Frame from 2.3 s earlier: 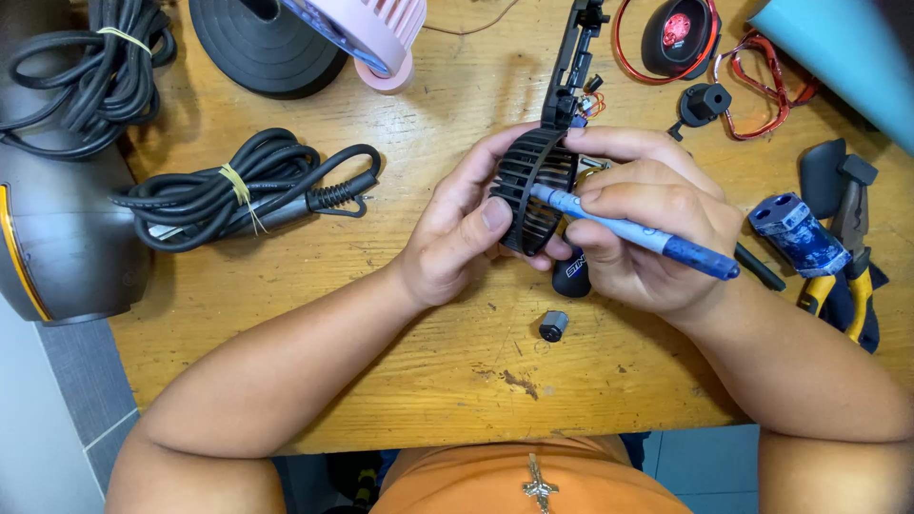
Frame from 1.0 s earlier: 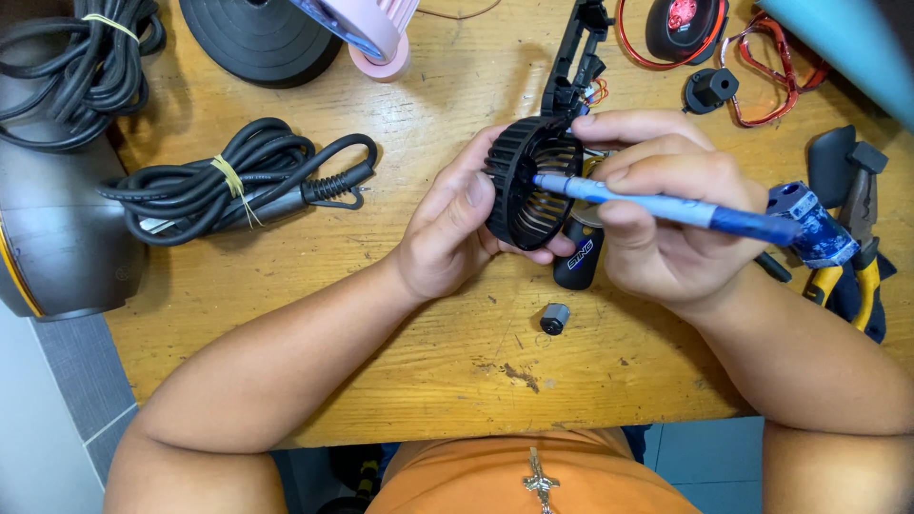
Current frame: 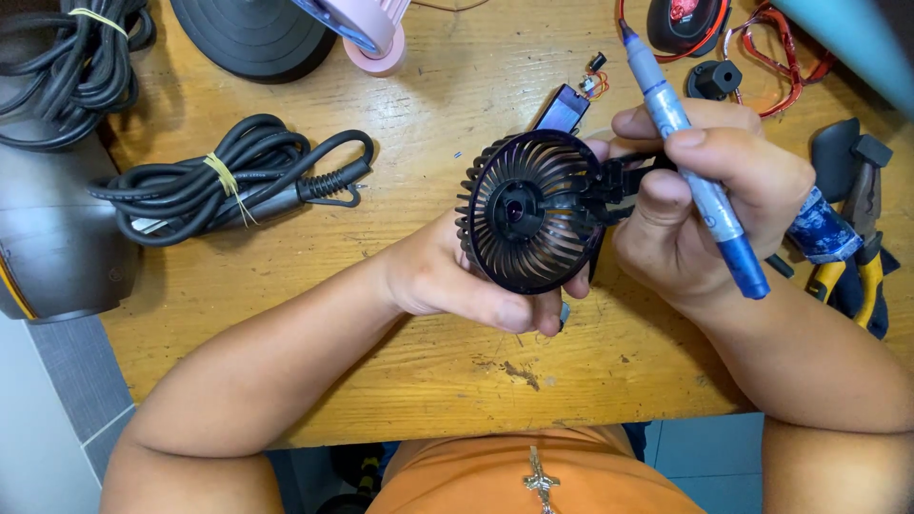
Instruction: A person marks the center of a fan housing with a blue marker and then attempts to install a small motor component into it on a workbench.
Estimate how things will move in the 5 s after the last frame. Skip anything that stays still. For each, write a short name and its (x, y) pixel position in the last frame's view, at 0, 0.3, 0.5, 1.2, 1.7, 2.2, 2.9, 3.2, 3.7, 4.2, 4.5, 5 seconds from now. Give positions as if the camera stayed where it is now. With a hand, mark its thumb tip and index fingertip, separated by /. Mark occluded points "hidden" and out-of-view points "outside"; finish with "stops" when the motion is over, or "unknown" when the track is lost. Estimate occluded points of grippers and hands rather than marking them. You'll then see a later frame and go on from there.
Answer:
black plastic fan housing: (540, 208) (539, 231) (531, 229) (532, 237) (560, 206) (546, 224) (547, 230) (547, 236) (549, 236) (549, 224) stops
blue marker pen: (694, 166) (711, 159) (783, 197) (775, 268) (787, 201) (728, 259) (731, 272) (736, 275) (735, 258) (746, 251) (726, 258) (712, 273)
left hand: (521, 325)/(591, 233) (560, 332)/(581, 168) (556, 312)/(550, 150) (531, 318)/(569, 219) (555, 276)/(600, 243) (565, 278)/(581, 260) (565, 278)/(571, 266) (560, 277)/(565, 266) (560, 277)/(561, 265) (567, 281)/(577, 264) stops
right hand: (664, 184)/(699, 148) (675, 162)/(717, 138) (839, 255)/(824, 181) (697, 289)/(693, 236) (724, 208)/(725, 179) (655, 265)/(674, 225) (645, 275)/(665, 231) (644, 274)/(661, 235) (645, 250)/(659, 224) (666, 241)/(680, 209) (650, 259)/(665, 220) (637, 268)/(640, 229)

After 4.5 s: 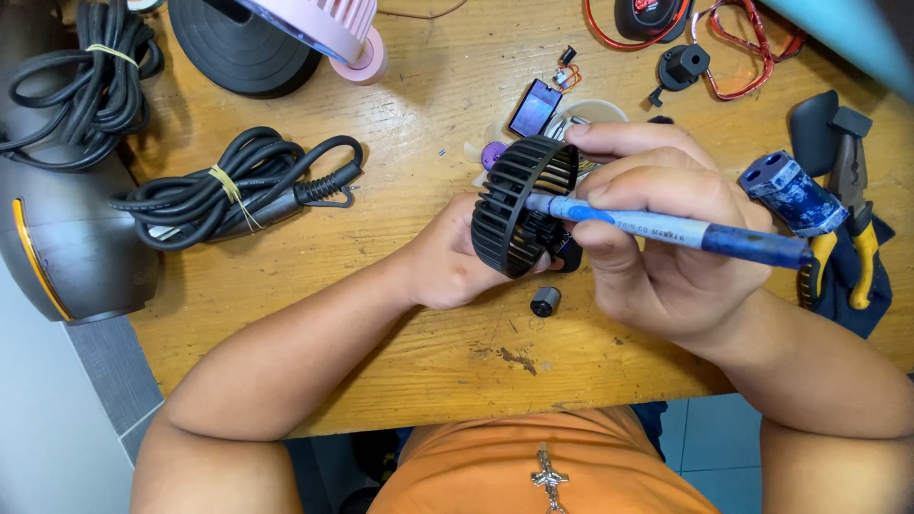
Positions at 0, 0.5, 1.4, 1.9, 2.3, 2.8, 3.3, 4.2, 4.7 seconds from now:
black plastic fan housing: (526, 208) (526, 207) (537, 194) (538, 191) stops
blue marker pen: (663, 228) (651, 243) (685, 242) (677, 239) (678, 235) (677, 231) (685, 222) (672, 229) (680, 216)
right hand: (593, 234)/(610, 198) (582, 242)/(588, 208) (601, 244)/(626, 197) (588, 237)/(606, 198) (588, 231)/(605, 196) (585, 231)/(599, 194) (598, 226)/(604, 186) (587, 227)/(605, 195) (594, 216)/(604, 181)

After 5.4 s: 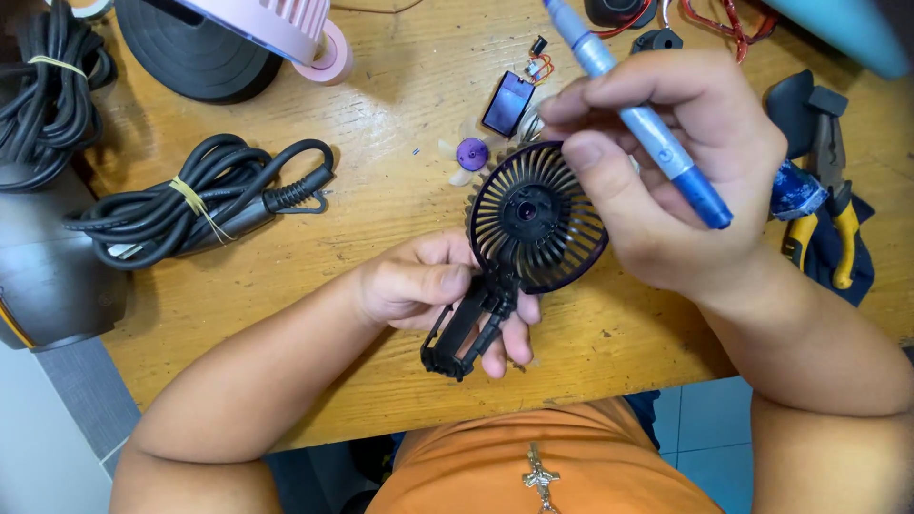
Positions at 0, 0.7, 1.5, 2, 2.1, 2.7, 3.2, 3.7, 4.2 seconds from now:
black plastic fan housing: (520, 246) (513, 272) (473, 244) (470, 240) (463, 229) (471, 237) (471, 237) (471, 234) (501, 295)
blue marker pen: (637, 111) (606, 142) (607, 148) (618, 152) (664, 160) (628, 301) (613, 293) (607, 294) (690, 359)
left hand: (453, 284)/(531, 316) (516, 329)/(448, 190) (508, 303)/(503, 171) (520, 318)/(537, 297) (509, 307)/(533, 286) (508, 310)/(488, 153) (510, 302)/(488, 161) (510, 298)/(485, 158) (546, 343)/(513, 227)
right hand: (579, 135)/(610, 92) (566, 154)/(580, 129) (561, 198)/(582, 128) (577, 198)/(597, 136) (651, 197)/(650, 134) (567, 310)/(569, 276) (550, 299)/(555, 266) (544, 299)/(550, 267) (650, 370)/(651, 331)

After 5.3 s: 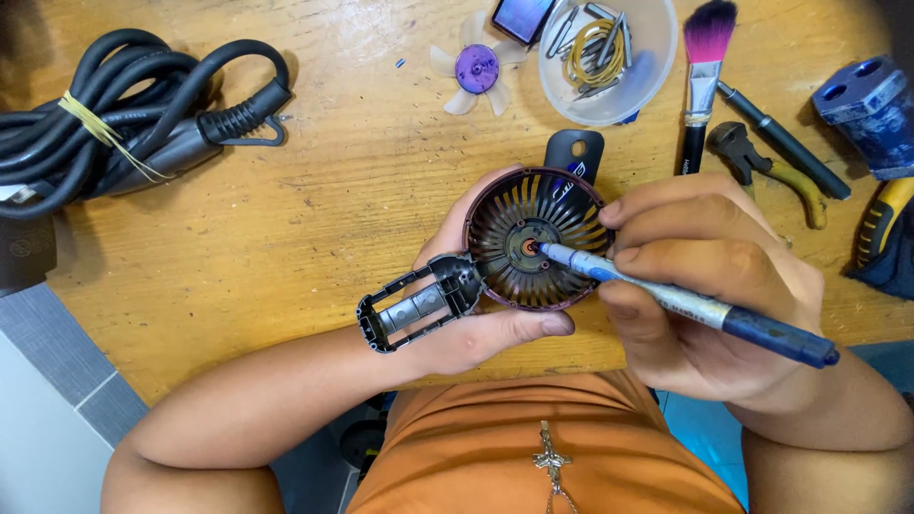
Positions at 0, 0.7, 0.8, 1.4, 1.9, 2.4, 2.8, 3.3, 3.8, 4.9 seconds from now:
blue marker pen: (677, 298) (671, 297) (665, 295) (650, 295) (654, 296) (656, 297) (653, 305) (653, 304) (656, 306) (663, 306)
left hand: (555, 311)/(514, 174) (551, 289)/(498, 146) (548, 284)/(497, 146) stops
right hand: (611, 292)/(628, 262) (615, 297)/(639, 260) (609, 294)/(632, 258) (594, 292)/(617, 256) (597, 295)/(619, 258) (596, 293)/(619, 258) (593, 304)/(615, 266) (593, 306)/(614, 268) (593, 304)/(615, 269) (603, 307)/(618, 267)

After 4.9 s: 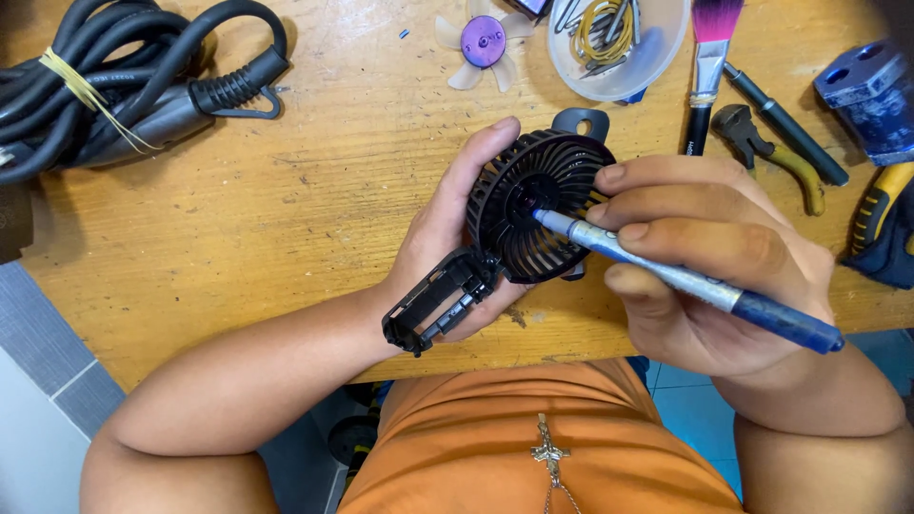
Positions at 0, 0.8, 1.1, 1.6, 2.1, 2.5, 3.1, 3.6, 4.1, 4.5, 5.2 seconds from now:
black plastic fan housing: (516, 228) (527, 274) (562, 278) (531, 219) (518, 204) (524, 202) (525, 205) stops
blue marker pen: (680, 277) (681, 165) (673, 166) (814, 257) (652, 271) (633, 259) (636, 256) (636, 257) (642, 253) (640, 254) (634, 250)
left hand: (546, 263)/(504, 128) (537, 299)/(482, 210) (489, 261)/(568, 149) (431, 189)/(518, 96) (447, 192)/(501, 95) (456, 203)/(506, 104) (461, 212)/(513, 111) (461, 213)/(511, 111) (468, 212)/(513, 112) stops
right hand: (618, 278)/(633, 239) (609, 233)/(664, 196) (617, 199)/(640, 172) (796, 237)/(785, 198) (588, 270)/(607, 236) (579, 256)/(593, 222) (581, 249)/(594, 222) (578, 254)/(593, 223) (589, 248)/(599, 218) (587, 247)/(598, 222) (579, 245)/(593, 216)

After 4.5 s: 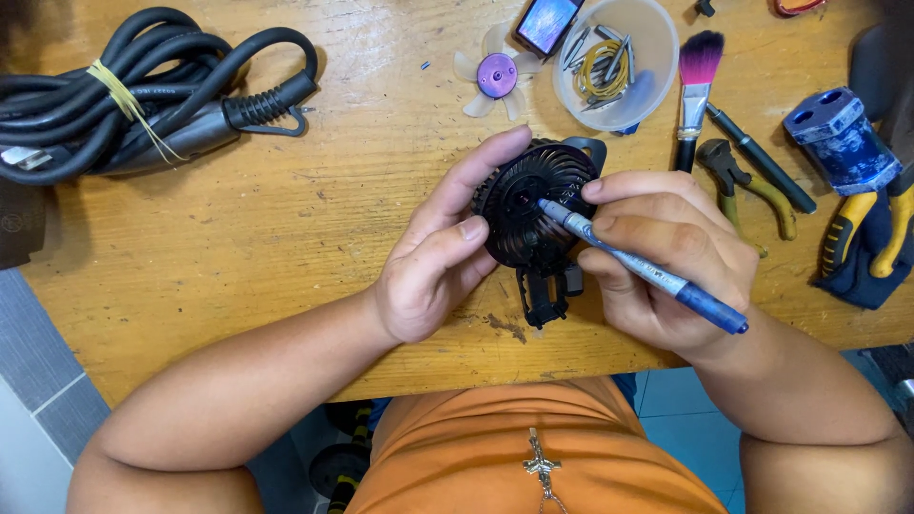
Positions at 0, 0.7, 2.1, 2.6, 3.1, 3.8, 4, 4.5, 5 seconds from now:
left hand: (485, 226)/(522, 138) (484, 225)/(522, 136) (489, 216)/(528, 121) stops
right hand: (592, 259)/(601, 238) (585, 258)/(596, 232) (578, 241)/(594, 222) (576, 244)/(592, 222) (578, 253)/(592, 231) stops

